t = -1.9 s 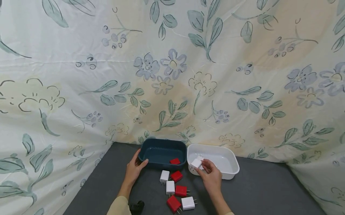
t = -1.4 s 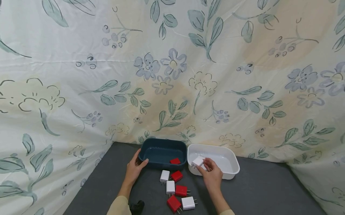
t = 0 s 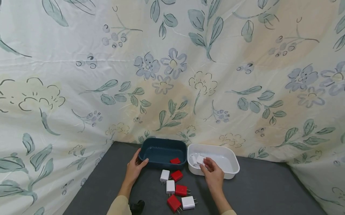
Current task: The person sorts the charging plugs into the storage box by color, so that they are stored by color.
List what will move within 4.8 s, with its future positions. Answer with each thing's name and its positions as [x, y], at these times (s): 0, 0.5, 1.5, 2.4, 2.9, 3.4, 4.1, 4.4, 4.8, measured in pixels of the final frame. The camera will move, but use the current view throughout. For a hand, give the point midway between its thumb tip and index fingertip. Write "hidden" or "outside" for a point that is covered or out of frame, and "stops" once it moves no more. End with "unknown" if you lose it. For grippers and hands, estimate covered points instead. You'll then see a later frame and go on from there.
right hand: [205, 162] [202, 166] [196, 173] [186, 183] [185, 186] [186, 186] [186, 187] [187, 186] [187, 182]

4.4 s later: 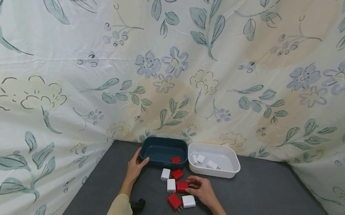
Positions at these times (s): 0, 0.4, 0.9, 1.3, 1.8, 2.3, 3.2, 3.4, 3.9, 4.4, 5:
red charging plug: [182, 187] [182, 183] [181, 178] [180, 173] [181, 166] [179, 162] [174, 160] [174, 160] [171, 160] [162, 160] [162, 160]
right hand: [187, 185] [187, 180] [186, 176] [185, 171] [186, 165] [185, 162] [179, 160] stops

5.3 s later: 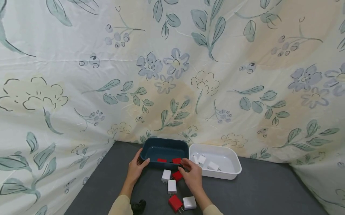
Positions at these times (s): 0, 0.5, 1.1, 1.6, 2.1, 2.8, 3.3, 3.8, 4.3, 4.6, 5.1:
red charging plug: [177, 176] [177, 176] [178, 175] [178, 174] [178, 175] [180, 174] [180, 172] [178, 171] [177, 168] [179, 164] [181, 158]
right hand: [181, 164] [181, 170] [181, 174] [180, 175] [180, 176] [182, 175] [182, 173] [180, 171] [180, 167] [180, 164] [183, 158]

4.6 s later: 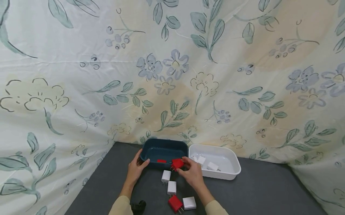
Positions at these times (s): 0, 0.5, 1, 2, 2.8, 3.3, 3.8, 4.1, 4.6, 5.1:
red charging plug: [178, 164] [181, 158] [181, 156] [181, 160] stops
right hand: [180, 164] [183, 159] [184, 156] [184, 153] [184, 159] [184, 164] [177, 175] [175, 182] [173, 187] [173, 187]

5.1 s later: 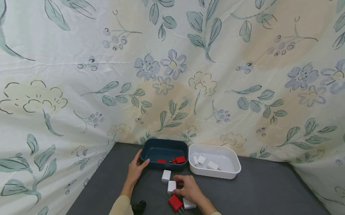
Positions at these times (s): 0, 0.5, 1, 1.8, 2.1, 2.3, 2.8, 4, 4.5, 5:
white charging plug: [172, 187] [171, 187] [173, 184] [177, 173] [179, 171] [182, 169] [191, 164] [208, 159] [209, 159] [204, 167]
right hand: [173, 187] [172, 186] [175, 182] [180, 172] [182, 169] [185, 167] [195, 162] [213, 160] stops

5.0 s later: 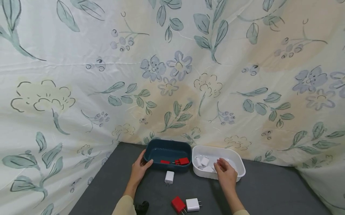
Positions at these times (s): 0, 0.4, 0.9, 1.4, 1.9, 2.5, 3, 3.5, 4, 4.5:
right hand: [219, 161] [215, 164] [211, 169] [204, 179] [199, 188] [195, 195] [195, 198] stops

